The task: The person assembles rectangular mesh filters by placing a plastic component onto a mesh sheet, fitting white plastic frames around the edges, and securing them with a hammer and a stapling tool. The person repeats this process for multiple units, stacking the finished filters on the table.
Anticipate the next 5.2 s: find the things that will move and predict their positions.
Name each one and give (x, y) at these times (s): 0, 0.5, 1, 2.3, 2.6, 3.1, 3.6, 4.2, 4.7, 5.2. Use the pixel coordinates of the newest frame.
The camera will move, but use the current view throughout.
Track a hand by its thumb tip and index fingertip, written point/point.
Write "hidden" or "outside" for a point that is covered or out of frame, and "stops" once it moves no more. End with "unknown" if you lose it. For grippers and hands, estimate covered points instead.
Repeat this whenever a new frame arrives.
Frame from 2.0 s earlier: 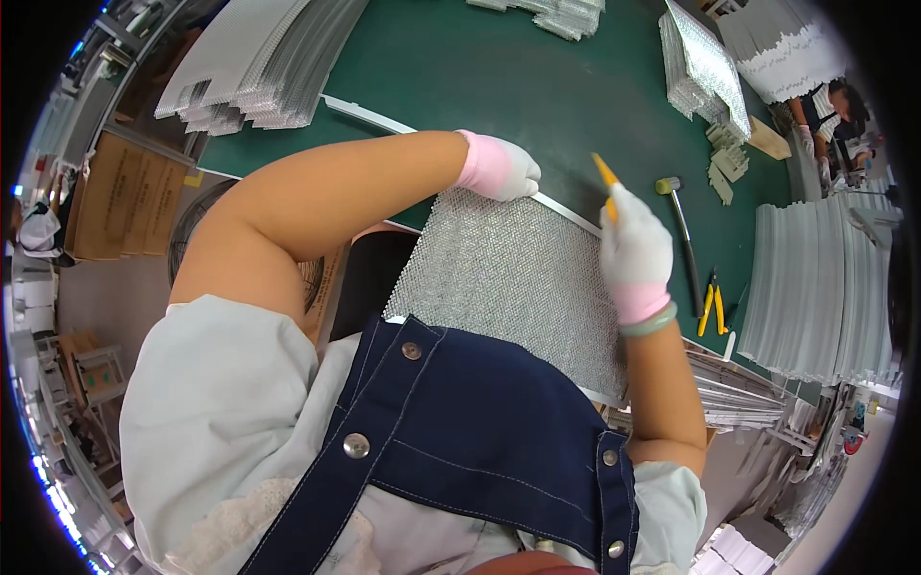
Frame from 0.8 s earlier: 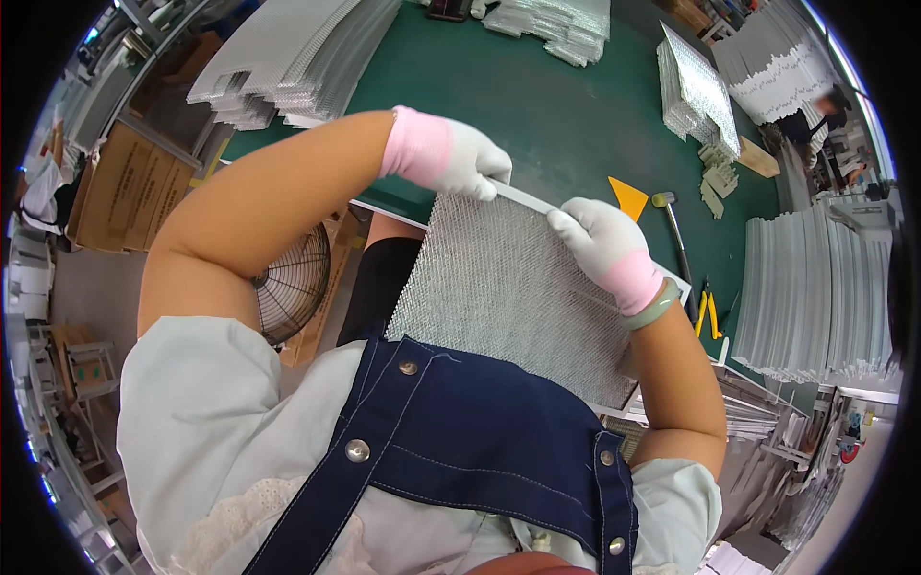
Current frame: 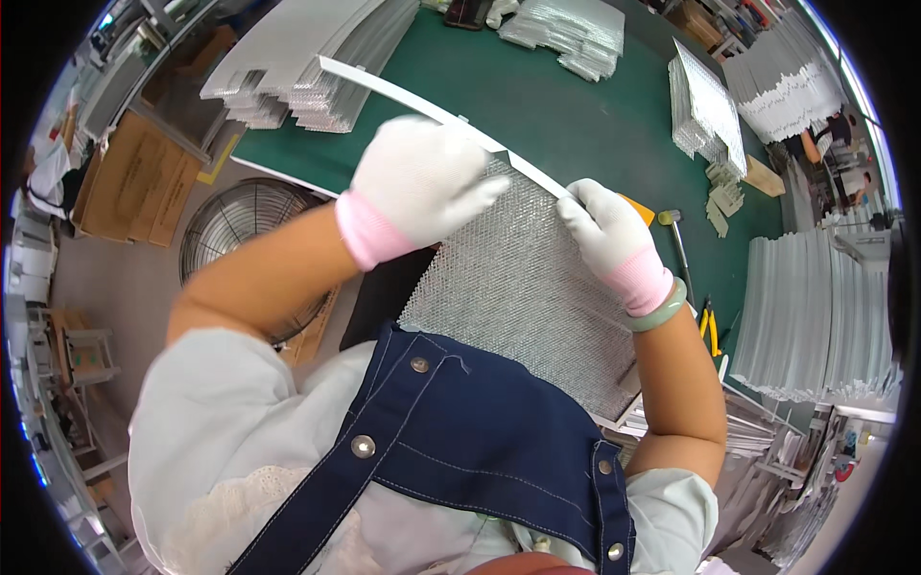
rectangular metal mesh filter with frame: (525, 285) (513, 295) (512, 298) (511, 300) (512, 296) (512, 298) (703, 121) (664, 164) (602, 312) (649, 148)
left hand: (498, 188)/(481, 164) (510, 191)/(492, 197) (524, 193)/(511, 184) (490, 194)/(486, 199) (493, 192)/(495, 197) (486, 198)/(477, 193) (622, 153)/(591, 71) (529, 204)/(535, 192) (505, 214)/(508, 201) (564, 160)/(579, 141)
right hand: (560, 202)/(566, 209) (558, 203)/(563, 204) (558, 205)/(565, 207) (555, 207)/(558, 203) (558, 210)/(555, 208) (553, 220)/(560, 213) (793, 161)/(790, 152) (603, 268)/(606, 244) (603, 266)/(606, 251) (595, 255)/(603, 230)

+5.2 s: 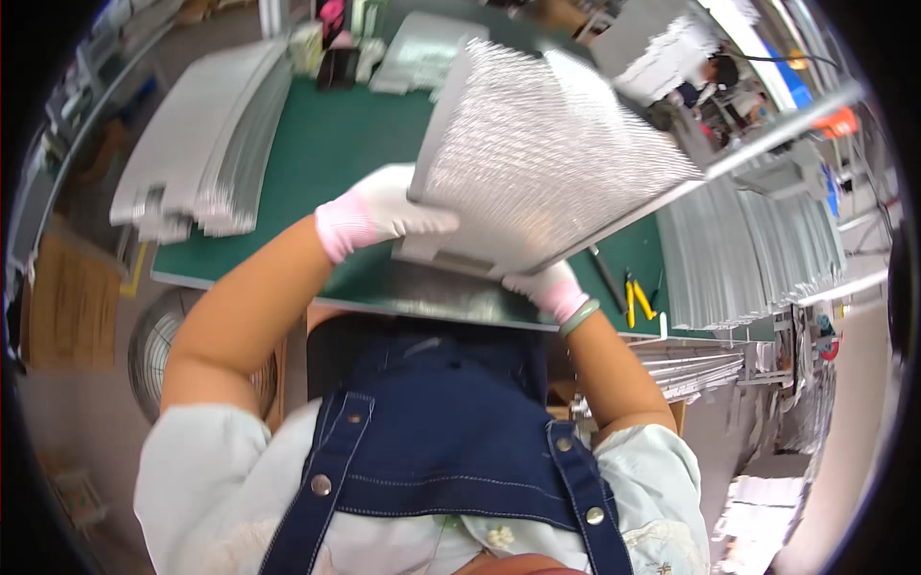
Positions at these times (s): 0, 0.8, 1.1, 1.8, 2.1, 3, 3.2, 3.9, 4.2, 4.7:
rectangular metal mesh filter with frame: (535, 170) (529, 163) (517, 153) (511, 271) (509, 267) (502, 275) (497, 278) (588, 239) (489, 164) (510, 169)
hammer with yellow tip and black handle: (602, 267) (602, 267) (602, 267) (602, 267) (602, 267) (602, 267) (602, 267) (602, 267) (602, 267) (603, 242)
left hand: (457, 214)/(468, 189) (481, 85)/(486, 50) (482, 97)/(483, 63) (495, 182)/(472, 144) (495, 184)/(476, 152) (492, 204)/(478, 162) (491, 202)/(478, 168) (558, 203)/(561, 135) (561, 273)/(565, 223) (578, 268)/(576, 237)
right hand: (509, 277)/(511, 252) (623, 138)/(655, 87) (613, 127)/(616, 72) (583, 226)/(572, 199) (581, 224)/(572, 196) (569, 227)/(567, 191) (538, 206)/(544, 181) (648, 221)/(655, 194) (520, 286)/(525, 262) (599, 251)/(607, 253)

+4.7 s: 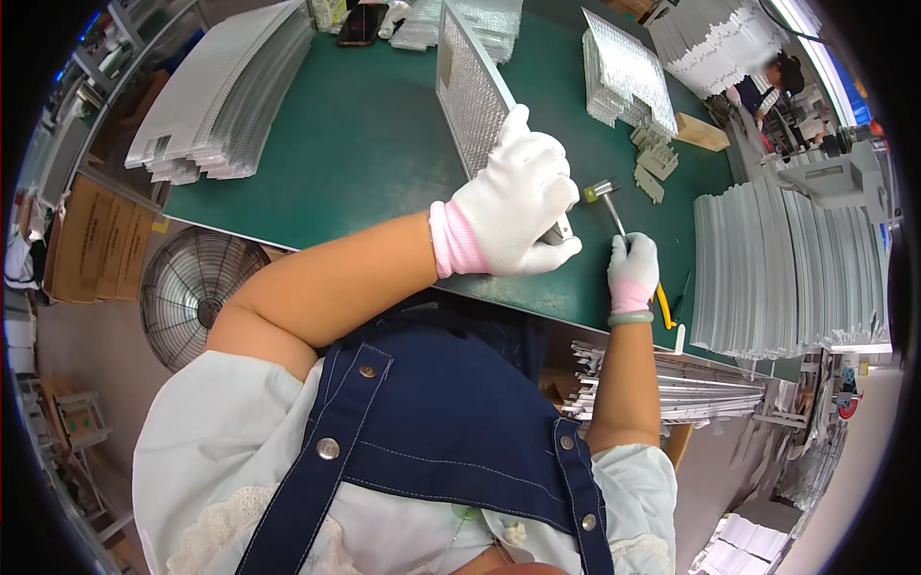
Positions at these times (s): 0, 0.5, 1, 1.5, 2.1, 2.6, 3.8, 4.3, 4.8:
rectangular metal mesh filter with frame: (486, 122) (484, 119) (495, 122) (500, 123) (498, 114) (512, 114) (522, 126) (519, 119) (522, 116)
hammer with yellow tip and black handle: (619, 227) (617, 271) (631, 281) (641, 254) (616, 231) (621, 254) stops
gray pneumatic stapling tool: (832, 175) (832, 175) (832, 175) (832, 175) (832, 175) (822, 107) (732, 130) (733, 124) (779, 145)
left hand: (565, 247)/(560, 208) (564, 254)/(550, 206) (559, 261)/(549, 215) (564, 263)/(548, 214) (558, 254)/(550, 214) (576, 253)/(567, 217) (602, 246)/(614, 201) (608, 252)/(592, 206) (616, 246)/(602, 208)
right hand: (618, 237)/(627, 241) (599, 284)/(611, 270) (608, 295)/(614, 286) (668, 286)/(666, 247) (625, 239)/(635, 220) unknown

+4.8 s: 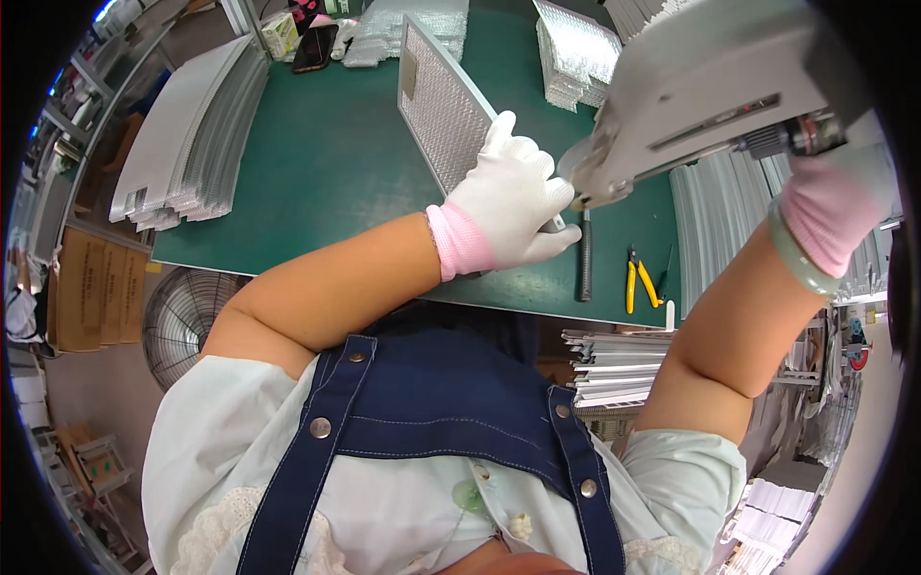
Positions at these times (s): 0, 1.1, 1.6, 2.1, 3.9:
rectangular metal mesh filter with frame: (456, 122) (404, 182) (493, 225) stops
gray pneumatic stapling tool: (705, 101) (763, 131) (779, 235) (720, 93) (805, 181)
left hand: (574, 234)/(556, 198) (498, 277)/(483, 255) (701, 178)/(691, 221) (693, 74)/(683, 86) (766, 158)/(759, 152)

